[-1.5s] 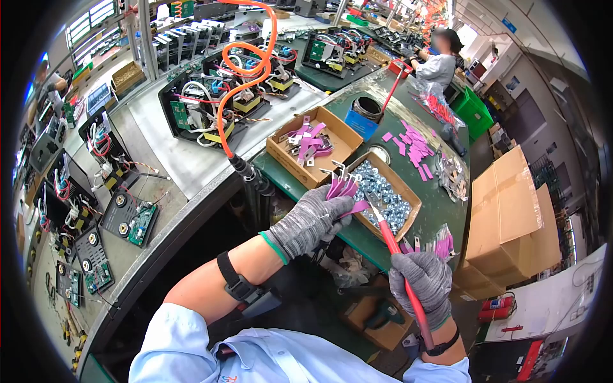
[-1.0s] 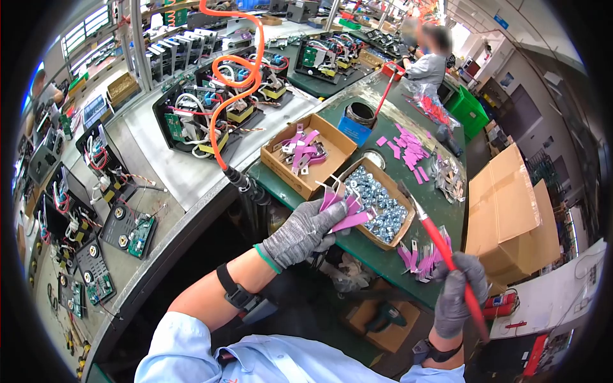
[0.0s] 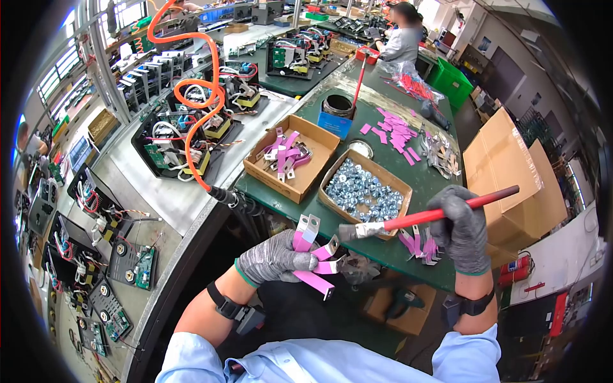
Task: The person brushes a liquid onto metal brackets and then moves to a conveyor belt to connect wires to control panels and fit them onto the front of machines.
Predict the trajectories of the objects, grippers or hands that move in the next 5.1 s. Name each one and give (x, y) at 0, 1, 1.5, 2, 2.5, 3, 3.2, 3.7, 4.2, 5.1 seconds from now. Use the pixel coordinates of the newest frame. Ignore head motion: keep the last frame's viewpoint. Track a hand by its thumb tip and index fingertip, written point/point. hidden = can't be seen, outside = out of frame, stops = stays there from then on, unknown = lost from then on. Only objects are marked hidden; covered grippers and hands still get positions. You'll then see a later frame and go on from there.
red-handled brush: (431, 215) (417, 208) (411, 221) (407, 247) (412, 234) (431, 224) (436, 237) (447, 244) (437, 234) (421, 242)
bunch of pink-sleeved metal brackets: (315, 257) (321, 271) (322, 273) (315, 266) (313, 251) (294, 157) stops
left hand: (313, 263)/(327, 247) (323, 277)/(325, 274) (325, 280)/(327, 276) (311, 279)/(321, 260) (313, 256)/(323, 251) (284, 141)/(290, 147) (299, 125)/(291, 129) (290, 145)/(282, 142) (292, 126)/(289, 121) (321, 205)/(315, 222)
right hand: (448, 200)/(434, 210) (441, 191)/(423, 201) (431, 205)/(419, 214) (421, 256)/(418, 250) (420, 244)/(416, 235) (445, 236)/(440, 225) (450, 248)/(446, 239) (461, 255)/(458, 247) (456, 249)/(448, 240) (427, 253)/(422, 244)

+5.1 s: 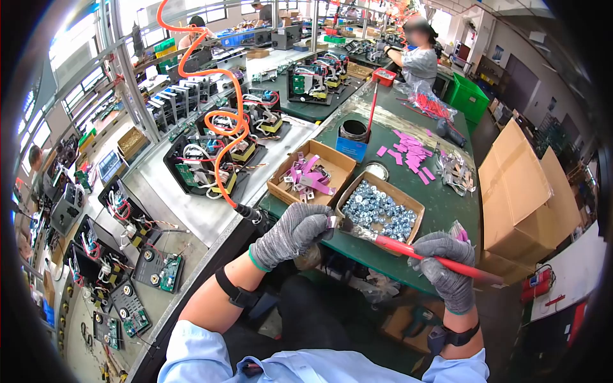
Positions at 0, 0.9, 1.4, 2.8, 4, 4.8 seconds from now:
red-handled brush: (419, 253) (416, 246) (494, 269) (475, 274) (481, 275) (483, 276)
bunch of pink-sleeved metal brackets: (428, 262) (428, 262) (428, 262) (428, 267) (444, 268) (446, 261)
pink-sleeved metal bracket: (330, 223) (323, 212) (313, 161) hidden hidden hidden
left hand: (330, 219)/(326, 235) (322, 211)/(323, 225) (315, 163)/(309, 160) (422, 266)/(429, 261) (440, 267)/(452, 263) (439, 261)/(452, 257)
right hand: (425, 263)/(420, 254) (422, 254)/(419, 246) (503, 279)/(500, 269) (468, 281)/(472, 275) (474, 282)/(479, 273) (479, 283)/(480, 272)

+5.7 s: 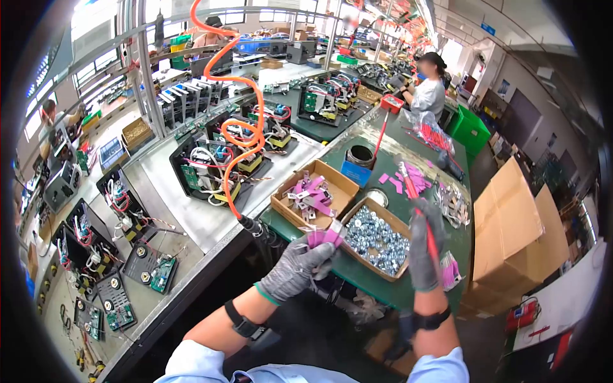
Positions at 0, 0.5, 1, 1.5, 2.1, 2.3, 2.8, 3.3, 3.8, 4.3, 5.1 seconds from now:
red-handled brush: (421, 211) (374, 147) (396, 159) (423, 174) (432, 271) (433, 276) (444, 258) (430, 258) (435, 260) (431, 255) (389, 290)
bunch of pink-sleeved metal brackets: (325, 238) (276, 229) (268, 244) (269, 257) (320, 262) (328, 260) (335, 255) (338, 261) (335, 265) (331, 266) (322, 236)
left hand: (332, 246)/(334, 253) (284, 236)/(287, 241) (278, 251)/(283, 243) (268, 260)/(284, 255) (325, 275)/(328, 276) (335, 274)/(335, 275) (336, 250)/(339, 266) (342, 268)/(341, 267) (341, 275)/(336, 275) (336, 277)/(334, 273) (319, 225)/(331, 240)
right hand: (417, 216)/(416, 205) (367, 152)/(364, 146) (362, 144)/(360, 140) (444, 183)/(441, 173) (447, 261)/(441, 266) (441, 267)/(435, 272) (453, 252)/(447, 254) (440, 249)/(433, 254) (441, 251)/(437, 255) (431, 252)/(428, 252) (388, 294)/(385, 292)

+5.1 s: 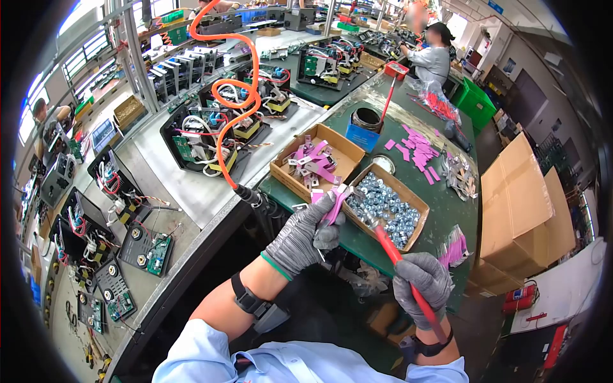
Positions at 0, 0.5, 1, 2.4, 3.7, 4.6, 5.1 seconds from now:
red-handled brush: (402, 268) (433, 252) (444, 170) (454, 158) (421, 262) (433, 262) (421, 252)
bunch of pink-sleeved metal brackets: (328, 206) (322, 245) (318, 229) (319, 150) (295, 251) (327, 260) (318, 259)
left hand: (324, 193)/(337, 210) (322, 257)/(324, 251) (323, 237)/(324, 233) (324, 137)/(323, 149) (293, 255)/(301, 257) (327, 272)/(327, 271) (322, 268)/(318, 264)
right hand: (402, 273)/(399, 269) (461, 245)/(449, 245) (436, 167)/(432, 162) (445, 161)/(445, 148) (447, 261)/(435, 255) (442, 257)/(433, 256) (432, 247)/(426, 244)

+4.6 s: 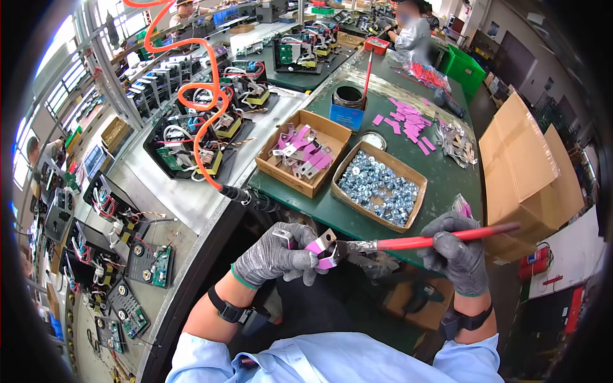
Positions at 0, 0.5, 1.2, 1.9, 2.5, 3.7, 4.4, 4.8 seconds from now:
red-handled brush: (429, 240) (421, 233) (374, 90) (398, 208) (410, 216) (377, 81) (373, 78) (373, 78)
bunch of pink-sleeved metal brackets: (317, 250) (308, 250) (270, 228) (314, 239) (318, 243) (197, 298) (164, 342) (181, 330)
left hand: (317, 263)/(319, 261) (313, 259)/(310, 255) (268, 242)/(276, 235) (313, 256)/(318, 237) (315, 256)/(314, 241) (210, 303)/(209, 298) (172, 344)/(177, 347) (191, 335)/(194, 337)
right hand: (441, 233)/(431, 233) (427, 223)/(420, 221) (355, 91)/(355, 86) (390, 191)/(381, 199) (399, 202)/(397, 203) (371, 107)/(360, 90) (378, 205)/(401, 191) (378, 197)/(390, 176)

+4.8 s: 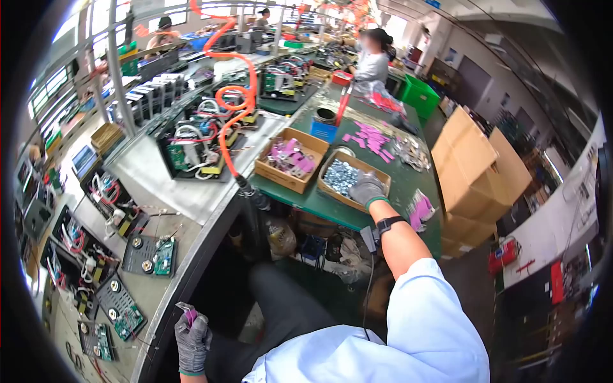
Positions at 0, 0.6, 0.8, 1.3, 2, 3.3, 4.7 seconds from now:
bunch of pink-sleeved metal brackets: (190, 314) (190, 323) (176, 319) (139, 330) (110, 338) (120, 234) (117, 235)
pink-sleeved metal bracket: hidden hidden hidden (141, 326) (125, 320) hidden hidden
left hand: (203, 317)/(203, 323) (205, 328)/(203, 328) (179, 331)/(185, 323) (144, 340)/(159, 338) (114, 337)/(124, 334) (127, 247)/(121, 246) (126, 250)/(120, 250)
right hand: (354, 190)/(361, 175) (375, 165)/(371, 166) (390, 156)/(381, 158) (158, 323)/(159, 321) (126, 318)/(134, 320) (129, 244)/(138, 248) (147, 270)/(144, 259)

